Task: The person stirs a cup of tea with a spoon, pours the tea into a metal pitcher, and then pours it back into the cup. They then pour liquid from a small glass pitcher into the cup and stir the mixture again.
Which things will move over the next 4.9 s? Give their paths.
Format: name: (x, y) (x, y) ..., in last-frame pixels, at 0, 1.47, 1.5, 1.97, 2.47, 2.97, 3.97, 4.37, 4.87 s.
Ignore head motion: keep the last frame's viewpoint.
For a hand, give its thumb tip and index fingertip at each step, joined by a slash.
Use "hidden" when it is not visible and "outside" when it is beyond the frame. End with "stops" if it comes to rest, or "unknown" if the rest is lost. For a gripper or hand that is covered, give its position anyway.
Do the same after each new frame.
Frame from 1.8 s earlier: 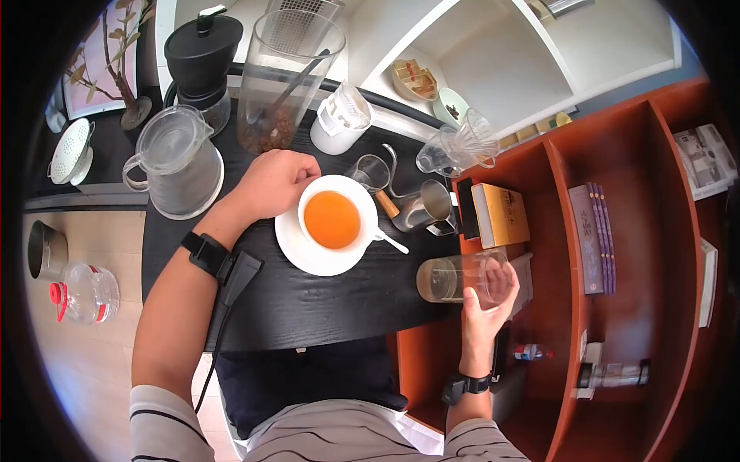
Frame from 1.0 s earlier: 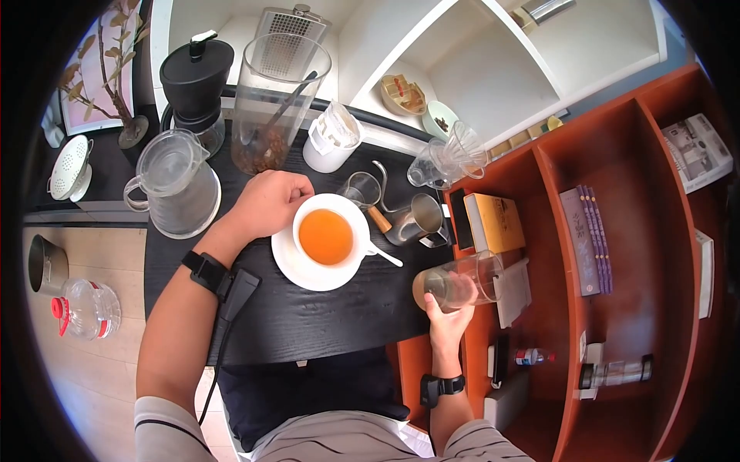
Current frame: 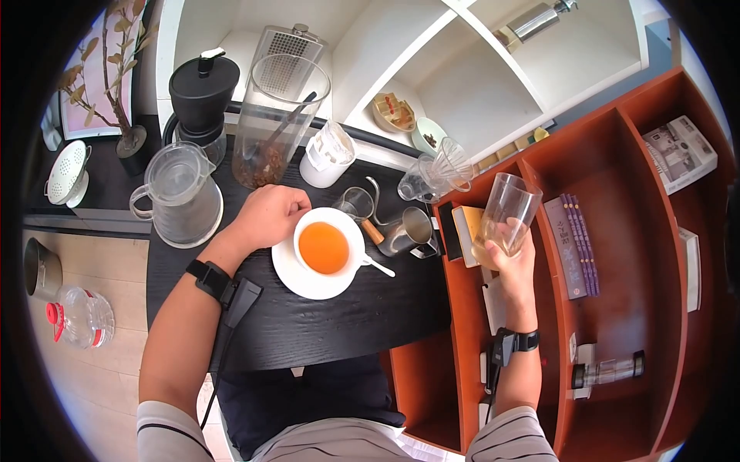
tall clear glass tumbler: (506, 219) (498, 197) (498, 197) (498, 196) (500, 194) (501, 193) (506, 197) (508, 197) (505, 184)
right hand: (488, 243)/(506, 219) (489, 216)/(501, 199) (489, 215)/(501, 199) (491, 216)/(504, 197) (492, 215)/(507, 196) (494, 215)/(510, 196) (499, 220)/(515, 200) (501, 218)/(519, 197) (501, 206)/(518, 187)

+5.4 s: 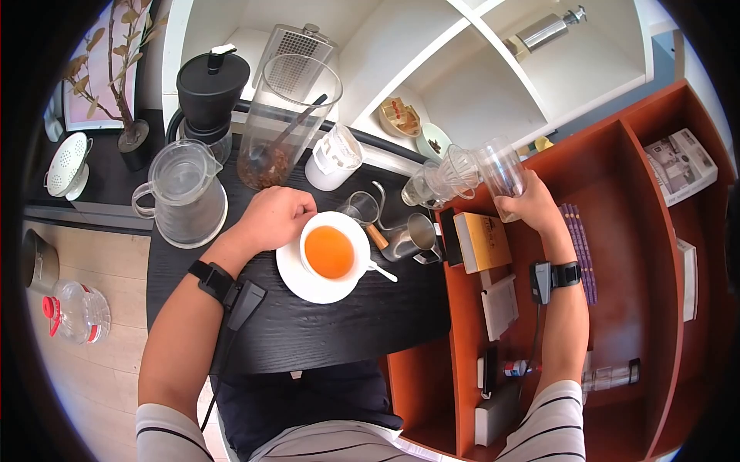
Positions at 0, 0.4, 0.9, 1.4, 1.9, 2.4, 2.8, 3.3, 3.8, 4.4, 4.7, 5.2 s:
tall clear glass tumbler: (502, 178) (499, 181) (503, 194) (503, 193) (504, 190) (502, 184) (502, 180) (503, 178) (508, 188) (456, 289) (446, 293) (446, 292)
right hand: (499, 199)/(516, 178) (496, 204)/(513, 181) (501, 218)/(520, 194) (501, 217)/(521, 192) (505, 217)/(524, 190) (508, 216)/(526, 186) (515, 212)/(529, 177) (521, 208)/(531, 171) (509, 218)/(532, 186) (428, 305)/(459, 281) (416, 309)/(451, 283) (448, 297)/(493, 262)

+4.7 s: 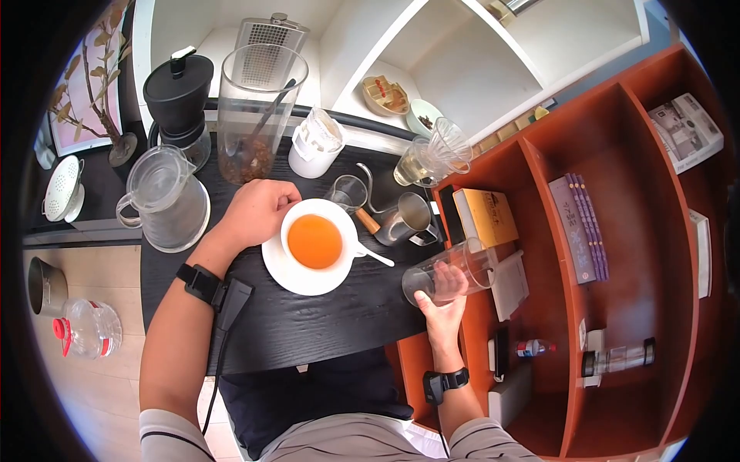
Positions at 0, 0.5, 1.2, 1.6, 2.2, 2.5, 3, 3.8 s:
tall clear glass tumbler: (449, 275) (447, 274) (480, 195) (412, 132) (371, 151) (368, 152) (373, 146) (373, 146)
right hand: (415, 294)/(452, 265) (446, 281)/(494, 240) (509, 206)/(553, 156) (405, 133)/(455, 90) (367, 134)/(406, 104) (366, 130)/(407, 104) (409, 216)/(434, 189) (421, 230)/(430, 203)

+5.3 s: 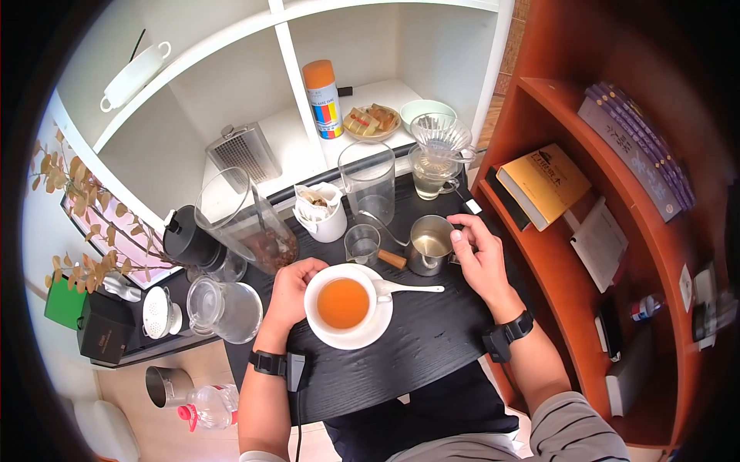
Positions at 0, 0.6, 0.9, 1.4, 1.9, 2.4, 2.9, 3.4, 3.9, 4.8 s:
right hand: (451, 233)/(451, 219) (470, 228)/(461, 223) (500, 210)/(487, 205) (479, 149)/(482, 151) (470, 156)/(469, 153) (471, 155)/(459, 161) (470, 157)/(458, 165) (473, 157)/(460, 168) (469, 163)/(458, 171) (465, 169)/(458, 180)

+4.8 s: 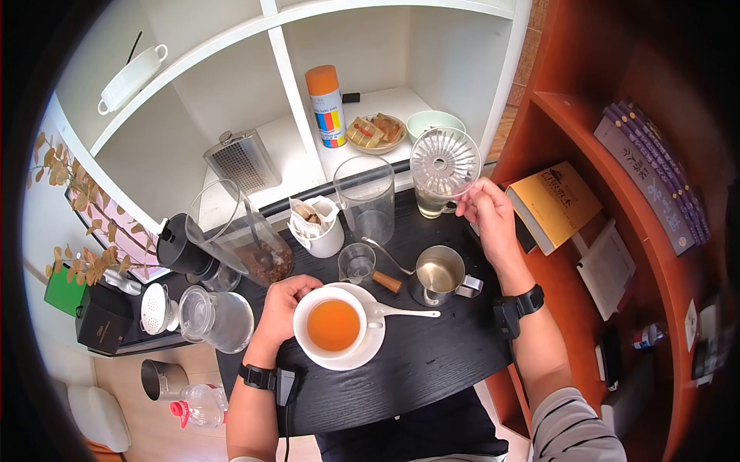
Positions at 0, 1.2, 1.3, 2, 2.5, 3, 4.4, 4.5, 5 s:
clear ribbed coffee dripper: (445, 162) (444, 160) (444, 160) (445, 160) (456, 153) (440, 238) (446, 255) stops
right hand: (470, 190)/(462, 201) (469, 186)/(458, 200) (469, 187)/(459, 200) (470, 187)/(460, 201) (486, 185)/(474, 195) (481, 205)/(474, 223) (450, 205)/(465, 206) (451, 204)/(464, 206) (452, 199)/(448, 211)

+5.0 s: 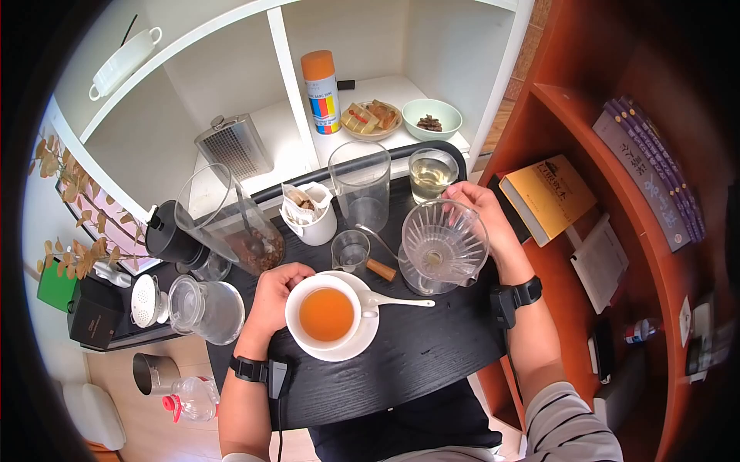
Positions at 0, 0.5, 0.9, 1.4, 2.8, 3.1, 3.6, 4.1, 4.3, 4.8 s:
small glass mug with handle: (432, 176) (433, 176) (431, 175) (430, 176) (404, 128) (395, 134) (392, 130) (395, 123) (391, 123) (388, 116)
right hand: (448, 186)/(443, 199) (451, 185)/(440, 197) (451, 182)/(437, 197) (446, 181)/(431, 203) (417, 109)/(423, 138) (401, 119)/(418, 143) (395, 117)/(417, 143) (394, 110)/(422, 134) (391, 109)/(421, 134) (386, 101)/(423, 125)

